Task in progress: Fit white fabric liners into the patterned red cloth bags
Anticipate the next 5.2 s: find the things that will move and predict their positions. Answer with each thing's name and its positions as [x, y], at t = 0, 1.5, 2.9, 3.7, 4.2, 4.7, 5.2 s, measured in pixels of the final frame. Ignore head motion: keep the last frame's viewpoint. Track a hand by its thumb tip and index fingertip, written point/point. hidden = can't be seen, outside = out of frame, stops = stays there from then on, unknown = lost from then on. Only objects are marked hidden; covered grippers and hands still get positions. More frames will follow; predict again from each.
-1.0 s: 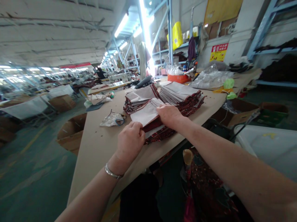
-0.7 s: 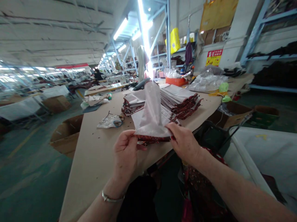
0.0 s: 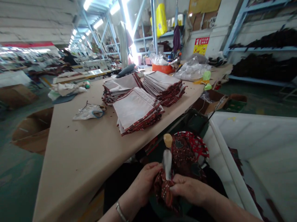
red patterned cloth bag with white lining: [165, 182] [165, 152] hidden [176, 156] stops
red patterned cloth bag with white lining: [135, 107] [135, 107] [135, 107] [127, 105] [129, 126] [158, 169] [170, 139]
right hand: [172, 203]/[172, 216] [169, 144]/[166, 150] unknown

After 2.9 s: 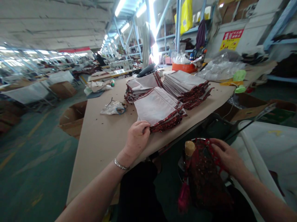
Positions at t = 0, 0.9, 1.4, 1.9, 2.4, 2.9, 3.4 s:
red patterned cloth bag with white lining: [156, 107] [150, 104] [151, 126] [179, 178] [191, 146] [193, 157] [192, 165]
left hand: [147, 128]/[151, 126] [143, 125]/[147, 126] [139, 131]/[137, 133] [180, 171]/[178, 181] unknown

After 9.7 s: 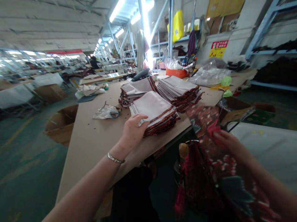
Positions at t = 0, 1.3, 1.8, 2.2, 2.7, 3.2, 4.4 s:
red patterned cloth bag with white lining: [223, 157] [205, 159] [205, 159] [205, 159] [205, 159] hidden hidden
red patterned cloth bag with white lining: [152, 108] [151, 110] [171, 154] [214, 196] [185, 163] [188, 154] [202, 175]
left hand: [148, 122]/[149, 119] [141, 130]/[143, 130] [183, 188]/[176, 195] unknown
right hand: [209, 140]/[205, 141] [171, 113]/[165, 111] [190, 170]/[186, 174] [228, 171]/[206, 184] unknown

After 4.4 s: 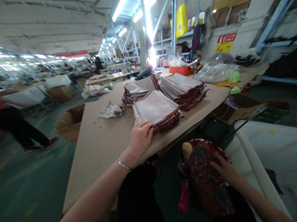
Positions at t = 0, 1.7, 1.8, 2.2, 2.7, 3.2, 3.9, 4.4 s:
red patterned cloth bag with white lining: [207, 176] [214, 173] [214, 173] [214, 173] [214, 173] [214, 173] [214, 173] hidden
red patterned cloth bag with white lining: [155, 108] [179, 171] [187, 191] [189, 153] [185, 162] [181, 159] [224, 140] [211, 168]
left hand: [153, 128]/[155, 127] [177, 171]/[171, 177] [181, 173]/[172, 177] [181, 148]/[181, 150] [179, 157]/[182, 162] [175, 157]/[175, 153] [156, 114]/[155, 111] [155, 107]/[157, 108]
right hand: [211, 158]/[210, 154] [187, 190]/[183, 186] unknown

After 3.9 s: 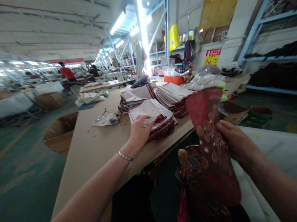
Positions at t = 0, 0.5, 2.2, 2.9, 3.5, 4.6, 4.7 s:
red patterned cloth bag with white lining: [213, 145] [204, 173] stops
red patterned cloth bag with white lining: [151, 113] [151, 112] [182, 193] [184, 170] [183, 166] [173, 163] [177, 154]
left hand: [152, 121]/[151, 119] [150, 115]/[153, 116] [179, 188]/[175, 191] [179, 169]/[179, 173] [176, 153]/[177, 153] [163, 168]/[163, 169] [167, 162]/[168, 165]
right hand: [212, 124]/[210, 126] [193, 134]/[191, 128] outside [184, 167]/[184, 172] [186, 161]/[184, 163] [188, 163]/[185, 156] [188, 162]/[181, 153]

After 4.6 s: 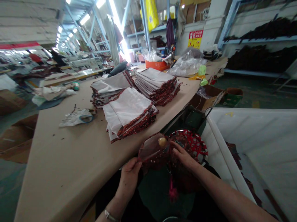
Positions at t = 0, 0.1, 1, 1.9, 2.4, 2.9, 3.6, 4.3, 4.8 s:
red patterned cloth bag with white lining: [155, 153] [157, 145] [186, 164] hidden hidden hidden [184, 149] [184, 149] hidden
red patterned cloth bag with white lining: [129, 109] [129, 109] [130, 107] [119, 105] [136, 136] [180, 172] [168, 159] [162, 153] [163, 126]
left hand: [145, 161]/[145, 161] [147, 154]/[148, 157] [131, 122]/[133, 122] [114, 123]/[119, 123] [134, 148]/[136, 151] unknown
right hand: [171, 150]/[169, 143] [169, 150]/[163, 143] [186, 140]/[184, 136] [140, 101]/[134, 99] [157, 141]/[148, 141] [197, 152]/[173, 169] unknown

